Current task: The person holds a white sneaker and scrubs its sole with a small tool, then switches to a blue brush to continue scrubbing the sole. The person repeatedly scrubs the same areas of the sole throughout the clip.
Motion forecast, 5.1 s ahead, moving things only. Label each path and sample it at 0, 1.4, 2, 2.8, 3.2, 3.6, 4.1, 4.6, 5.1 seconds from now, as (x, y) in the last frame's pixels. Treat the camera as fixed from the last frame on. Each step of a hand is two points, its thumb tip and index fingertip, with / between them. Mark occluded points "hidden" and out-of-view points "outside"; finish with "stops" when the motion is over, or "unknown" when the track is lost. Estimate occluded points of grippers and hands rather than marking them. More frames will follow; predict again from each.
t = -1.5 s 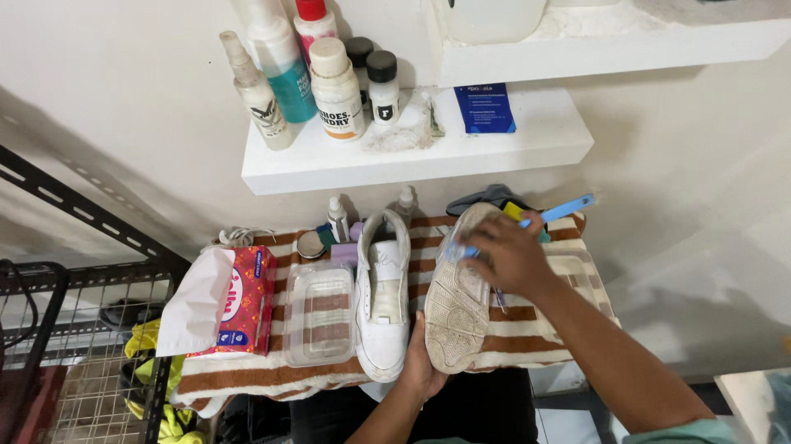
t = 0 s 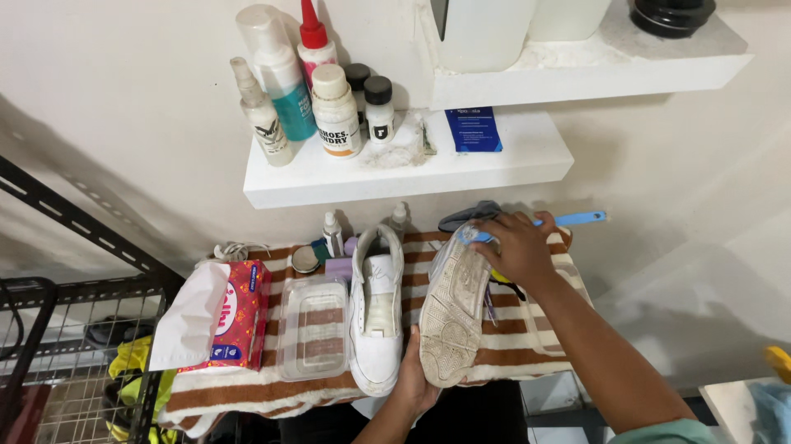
white sneaker with dirty sole: (455, 306) (452, 309) (452, 305) (452, 285) (451, 295) (453, 291) (457, 291) (454, 290) (454, 299)
blue long-handled brush: (534, 224) (517, 231) (500, 233) (487, 271) (499, 269) (485, 281) (472, 290) (480, 285) (501, 275)
left hand: (412, 333)/(454, 328) (445, 354)/(449, 336) (445, 348)/(447, 332) (442, 346)/(452, 337) (447, 353)/(447, 333) (449, 352)/(449, 335) (450, 357)/(449, 340) stops
right hand: (473, 250)/(476, 233) (464, 267)/(461, 246) (446, 279)/(444, 257) (439, 328)/(432, 308) (447, 317)/(441, 299) (440, 342)/(433, 324) (435, 354)/(424, 339) (443, 352)/(432, 336) (453, 329)/(448, 312)

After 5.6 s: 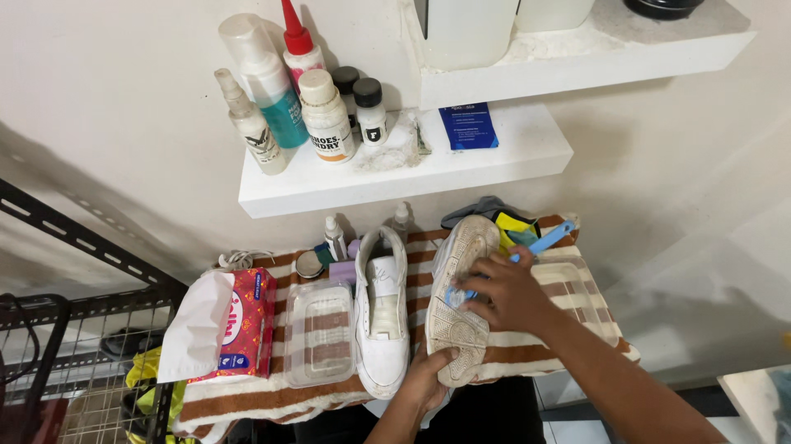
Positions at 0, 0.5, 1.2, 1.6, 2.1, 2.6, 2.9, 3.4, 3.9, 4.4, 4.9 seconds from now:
blue long-handled brush: (513, 260) (504, 248) (490, 248) (500, 226) (498, 235) (526, 216) (519, 225) (532, 211) (508, 249) (647, 294) (583, 250)
right hand: (463, 311)/(459, 295) (458, 304)/(451, 287) (445, 306)/(437, 291) (454, 275)/(448, 256) (447, 284)/(445, 268) (469, 252)/(470, 237) (463, 264)/(462, 250) (472, 246)/(476, 229) (456, 303)/(452, 285) (567, 316)/(573, 317) (516, 279)/(516, 266)

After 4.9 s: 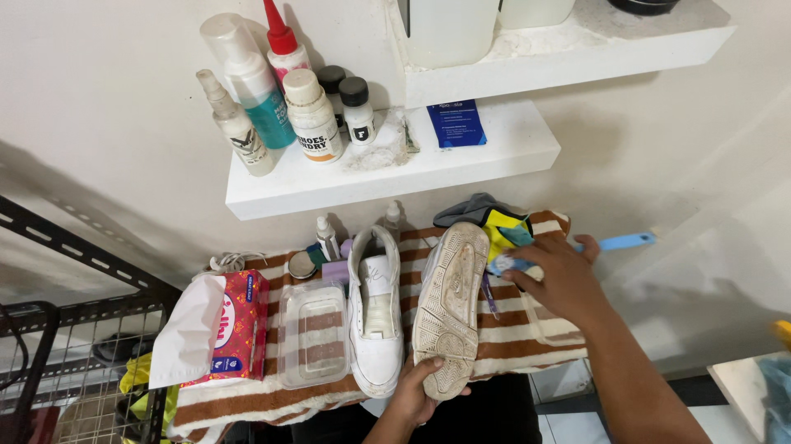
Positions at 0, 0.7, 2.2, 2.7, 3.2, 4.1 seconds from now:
blue long-handled brush: (575, 249) (512, 229) (522, 233) (498, 261) (504, 256) (495, 285)
right hand: (509, 279)/(509, 265) (467, 279)/(462, 265) (474, 280)/(470, 265) (464, 325)/(452, 308) (460, 316)/(455, 300) (464, 352)/(451, 335)

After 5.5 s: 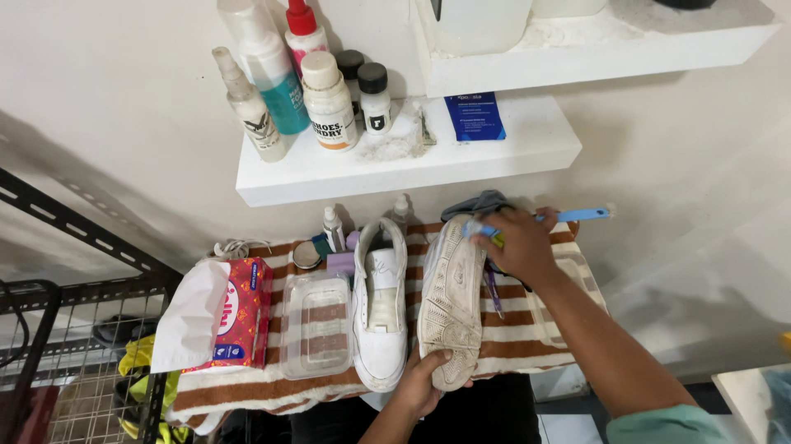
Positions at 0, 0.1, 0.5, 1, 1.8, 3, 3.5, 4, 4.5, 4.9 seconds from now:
blue long-handled brush: (539, 220) (504, 238) (513, 225) (488, 253) (507, 252) (506, 244) (530, 227) (517, 259) (489, 283) (510, 254)
right hand: (474, 244)/(478, 232) (449, 285)/(449, 268) (455, 268)/(456, 251) (447, 317)/(439, 300) (452, 305)/(451, 286) (469, 313)/(461, 294) (481, 274)/(478, 257) (475, 321)/(465, 300) (439, 336)/(435, 321) (459, 301)/(453, 280)

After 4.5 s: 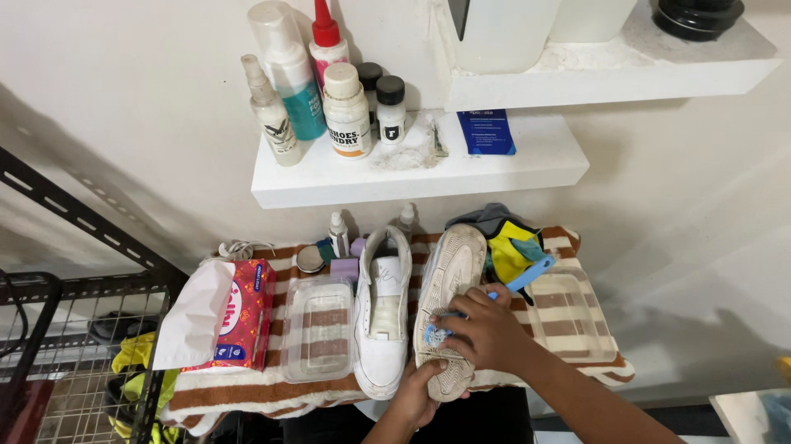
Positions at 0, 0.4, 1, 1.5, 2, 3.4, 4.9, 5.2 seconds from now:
blue long-handled brush: (492, 296) (514, 268) (511, 281) (510, 307) (507, 306) (527, 266) (534, 246) (547, 239)
right hand: (441, 347)/(436, 331) (461, 312)/(457, 292) (462, 329)/(457, 308) (467, 370)/(456, 346) (472, 372)/(463, 354) (484, 322)/(477, 305) (470, 281)/(474, 261) (485, 267)/(486, 252)

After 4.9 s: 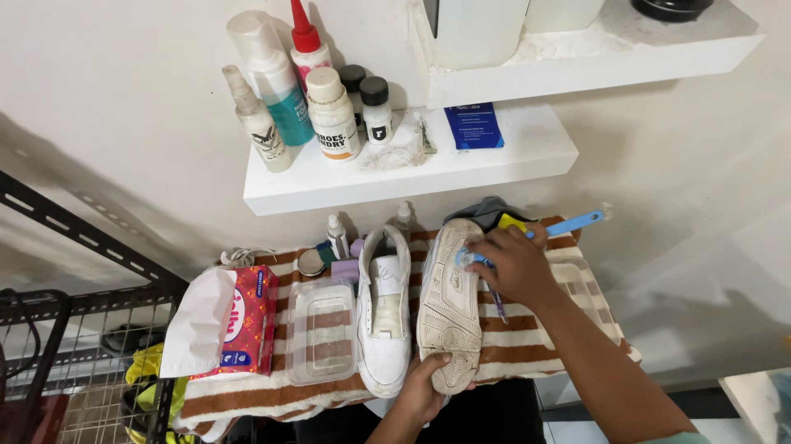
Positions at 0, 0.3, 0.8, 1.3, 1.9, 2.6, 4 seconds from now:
blue long-handled brush: (530, 236) (543, 228) (497, 292) (523, 282) (503, 298) (515, 262) (520, 243)
right hand: (468, 274)/(471, 254) (482, 259)/(483, 245) (452, 346)/(446, 331) (472, 335)/(467, 315) (457, 356)/(452, 338) (472, 320)/(463, 301) (483, 303)/(475, 288)

